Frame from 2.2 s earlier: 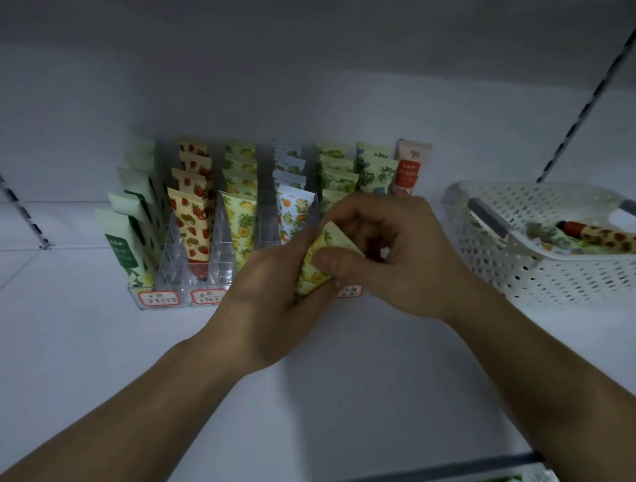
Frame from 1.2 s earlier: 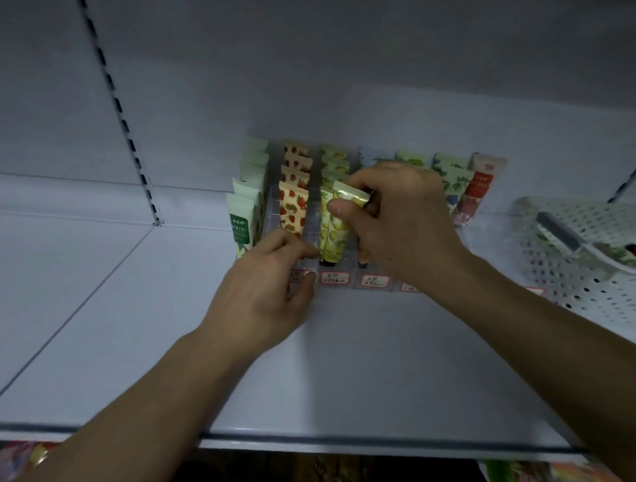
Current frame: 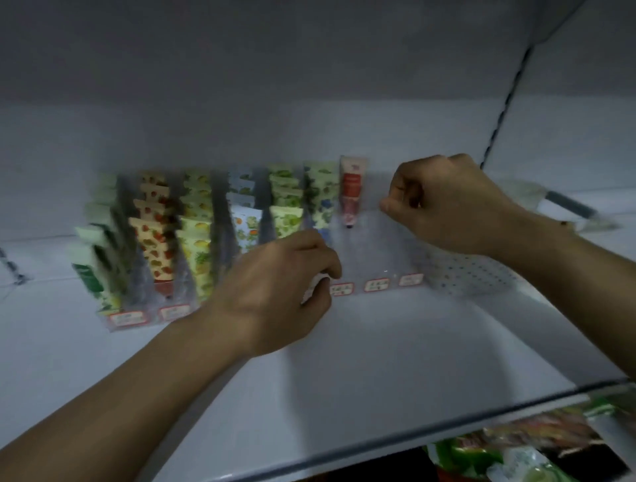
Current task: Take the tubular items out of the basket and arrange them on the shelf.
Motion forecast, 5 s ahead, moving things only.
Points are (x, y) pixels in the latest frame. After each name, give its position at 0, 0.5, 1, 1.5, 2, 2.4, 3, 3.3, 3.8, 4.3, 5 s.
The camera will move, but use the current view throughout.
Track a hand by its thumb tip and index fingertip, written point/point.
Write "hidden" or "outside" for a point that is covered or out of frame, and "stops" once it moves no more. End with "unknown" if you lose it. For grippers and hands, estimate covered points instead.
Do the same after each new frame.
green tube with blue flowers: hidden (521, 213) (508, 175) (496, 147) (469, 123) (474, 115) (482, 138) (483, 136) (480, 136) (478, 137) (469, 140)
light blue orange-print tube: hidden hidden (503, 235) (483, 204) (487, 124) (458, 113) (472, 127) (471, 130) (471, 125) (469, 125) (459, 124)
green tube with blue flowers: hidden hidden hidden hidden hidden (443, 219) (479, 158) (478, 156) (479, 152) (479, 154) (472, 153)
beige strawberry-print tube: (529, 225) (529, 225) (529, 225) hidden hidden hidden hidden (516, 197) (505, 148) (504, 149) (487, 126)
lime green fruit-print tube: hidden hidden hidden hidden hidden hidden hidden (550, 221) (550, 221) (534, 189) (510, 139)
left hand: (327, 277)/(340, 274) (487, 200)/(499, 203) (518, 192)/(482, 149) (483, 166)/(477, 153) (463, 147)/(446, 134) (469, 144)/(457, 144) (485, 187)/(477, 168) (500, 186)/(482, 167) (498, 178)/(481, 149) (499, 180)/(482, 159) (511, 174)/(471, 143)
right hand: (382, 201)/(400, 208) (501, 195)/(499, 200) (515, 154)/(495, 147) (475, 228)/(469, 211) (456, 173)/(447, 190) (433, 196)/(431, 200) (511, 235)/(523, 231) (506, 180)/(508, 186) (512, 149)/(500, 183) (501, 244)/(504, 244) (505, 134)/(485, 153)

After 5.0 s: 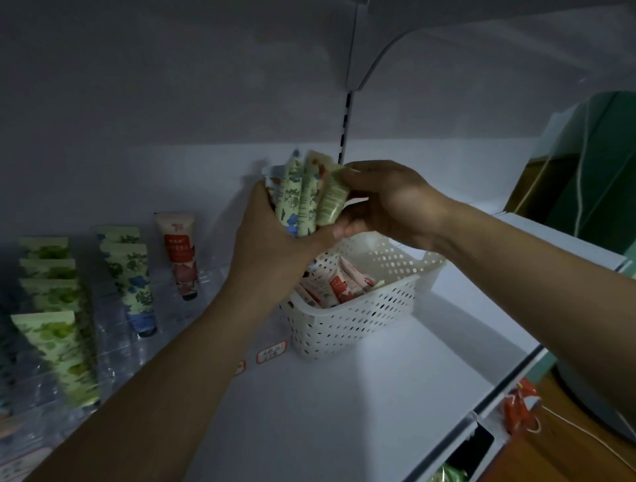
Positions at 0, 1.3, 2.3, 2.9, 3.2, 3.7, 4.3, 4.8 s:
green tube with blue flowers: (290, 199) outside outside outside outside outside (119, 473) outside
light blue orange-print tube: (274, 182) hidden hidden outside outside outside (41, 479) outside
green tube with blue flowers: (309, 204) (56, 299) outside outside outside hidden hidden outside
beige strawberry-print tube: (320, 174) outside hidden outside outside (66, 425) (107, 437) outside
lime green fruit-print tube: (333, 197) (71, 300) outside outside outside hidden hidden (4, 460)
green tube with blue flowers: hidden (177, 306) (87, 358) (33, 389) outside (73, 312) (67, 336) outside
left hand: (347, 227)/(309, 191) (129, 332)/(71, 273) outside (7, 443)/outside (39, 456)/outside outside/(72, 406) outside/(118, 409) outside/(0, 411)
right hand: (340, 180)/(327, 199) (234, 194)/(212, 202) (167, 257)/(144, 270) (122, 279)/(105, 305) (108, 307)/(88, 287) (158, 240)/(158, 248) (109, 281)/(142, 284) (141, 253)/(161, 260)

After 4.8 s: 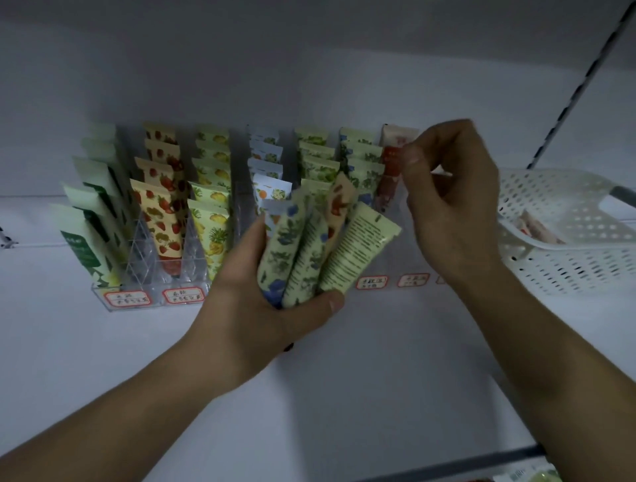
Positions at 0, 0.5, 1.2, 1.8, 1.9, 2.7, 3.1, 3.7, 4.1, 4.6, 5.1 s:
green tube with blue flowers: (281, 253) (247, 228) (250, 240) (278, 334) (290, 346) (287, 345) (220, 286) (205, 272) (3, 286) (41, 281) (68, 286)
light blue orange-print tube: (313, 239) (275, 187) (279, 190) (273, 300) (284, 313) (279, 312) hidden hidden hidden hidden hidden
green tube with blue flowers: (308, 258) (279, 248) (279, 248) hidden hidden hidden (247, 294) (232, 283) (55, 289) (76, 288) (99, 292)
beige strawberry-print tube: (338, 209) (298, 218) (314, 219) (339, 317) (349, 332) (348, 332) (289, 270) (274, 259) (134, 210) (143, 219) (146, 234)
lime green fruit-print tube: (355, 250) (356, 231) (373, 188) (349, 211) (348, 212) (331, 227) (323, 233) stops
left hand: (341, 305)/(322, 230) (319, 277)/(308, 224) (314, 273)/(297, 218) (289, 353)/(294, 289) (289, 363)/(302, 300) (282, 362)/(296, 296) (273, 324)/(268, 257) (268, 310)/(260, 254) (106, 300)/(85, 280) (119, 299)/(94, 281) (135, 311)/(111, 281)
right hand: (408, 143)/(412, 157) (362, 226)/(355, 218) (395, 150)/(371, 165) (383, 165)/(349, 183) (382, 163)/(351, 183) (334, 196)/(338, 194) (312, 219)/(343, 225) (272, 260)/(268, 221) (150, 180)/(140, 170) (148, 207)/(143, 162) (134, 214)/(150, 188)

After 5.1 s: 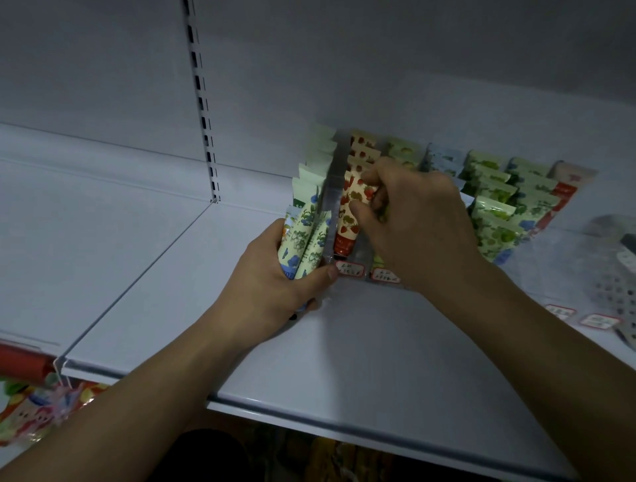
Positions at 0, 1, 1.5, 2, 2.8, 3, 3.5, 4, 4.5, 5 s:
green tube with blue flowers: (297, 238) (306, 243) (447, 195) (503, 295) (512, 309) (510, 307) (491, 267) (575, 238) (553, 251) (532, 259)
light blue orange-print tube: hidden hidden (464, 194) (498, 272) (501, 292) (505, 289) (508, 280) (497, 282) (485, 298) (494, 274)
green tube with blue flowers: (314, 248) (340, 255) (508, 201) (588, 223) (549, 229) (530, 235) (532, 222) stops
left hand: (336, 268)/(322, 243) (361, 291)/(346, 247) (506, 245)/(475, 224) (493, 296)/(520, 277) (497, 317)/(527, 295) (496, 315)/(523, 295) (508, 297)/(496, 319) (517, 290)/(502, 311) (500, 305)/(499, 295) (500, 287)/(506, 296)
right hand: (350, 197)/(362, 180) (346, 243)/(347, 208) (505, 194)/(525, 146) (616, 198)/(610, 192) (553, 217)/(567, 199) (529, 224)/(540, 226) (566, 231)/(554, 224) (621, 200)/(602, 212) (544, 233)/(581, 216) (522, 242)/(539, 238)

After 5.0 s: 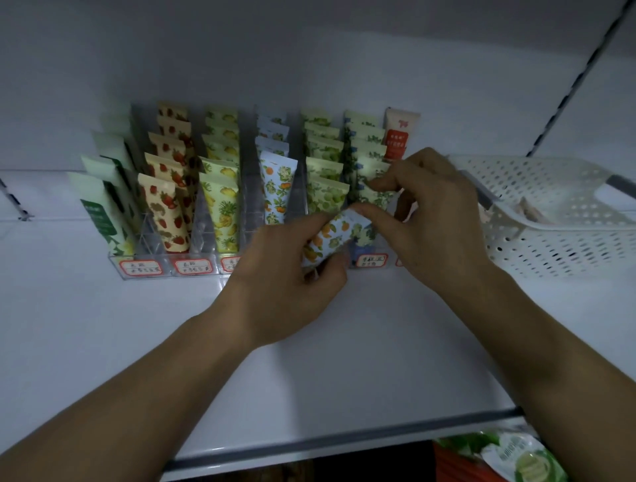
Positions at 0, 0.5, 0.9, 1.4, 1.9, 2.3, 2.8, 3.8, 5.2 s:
green tube with blue flowers: (370, 214) hidden hidden hidden hidden (375, 201) stops
light blue orange-print tube: (333, 238) (324, 208) (280, 197) (276, 202) (273, 214) stops
left hand: (339, 250)/(337, 260) (279, 243)/(298, 237) (247, 280)/(270, 260) (256, 295)/(278, 280) (258, 307)/(281, 292) (392, 281)/(410, 276) (533, 182)/(550, 183) (551, 151)/(537, 152) (549, 143)/(536, 154)
right hand: (356, 198)/(375, 191) (339, 181)/(342, 176) (262, 171)/(278, 154) (255, 180)/(280, 163) (250, 211)/(283, 152) (442, 166)/(451, 148) (501, 217)/(495, 215) (525, 218)/(515, 220) (509, 224)/(513, 198)

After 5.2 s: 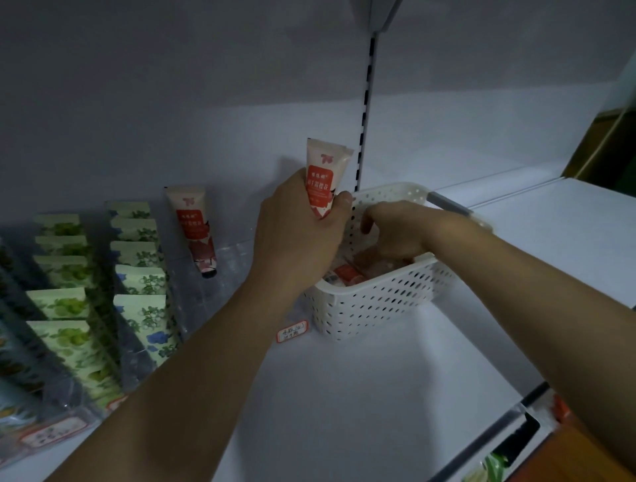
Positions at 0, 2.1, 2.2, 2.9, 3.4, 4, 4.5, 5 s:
pink tube with red label: (322, 181) (175, 167) (114, 206) (156, 382) (155, 377) (158, 375) (155, 377) (79, 361)
pink tube with red label: hidden (216, 229) (166, 261) (177, 399) (178, 399) (179, 399) (178, 399) (121, 376)
pink tube with red label: hidden (248, 221) (207, 258) (210, 353) (217, 353) (219, 354) (216, 357) (162, 352)
pink tube with red label: hidden (320, 203) (299, 169) (234, 191) (215, 222) (195, 231) (202, 242) (160, 248)
left hand: (345, 189)/(336, 204) (264, 226)/(255, 176) (226, 265)/(207, 217) (199, 403)/(183, 357) (200, 402)/(186, 352) (201, 403)/(191, 348) (199, 403)/(185, 346) (181, 376)/(133, 319)
right hand: (356, 263)/(359, 232) (333, 196)/(309, 186) (325, 176)/(291, 177) (247, 182)/(236, 220) (202, 235)/(212, 209) (191, 225)/(206, 218) (194, 241)/(206, 240) (157, 311)/(174, 305)

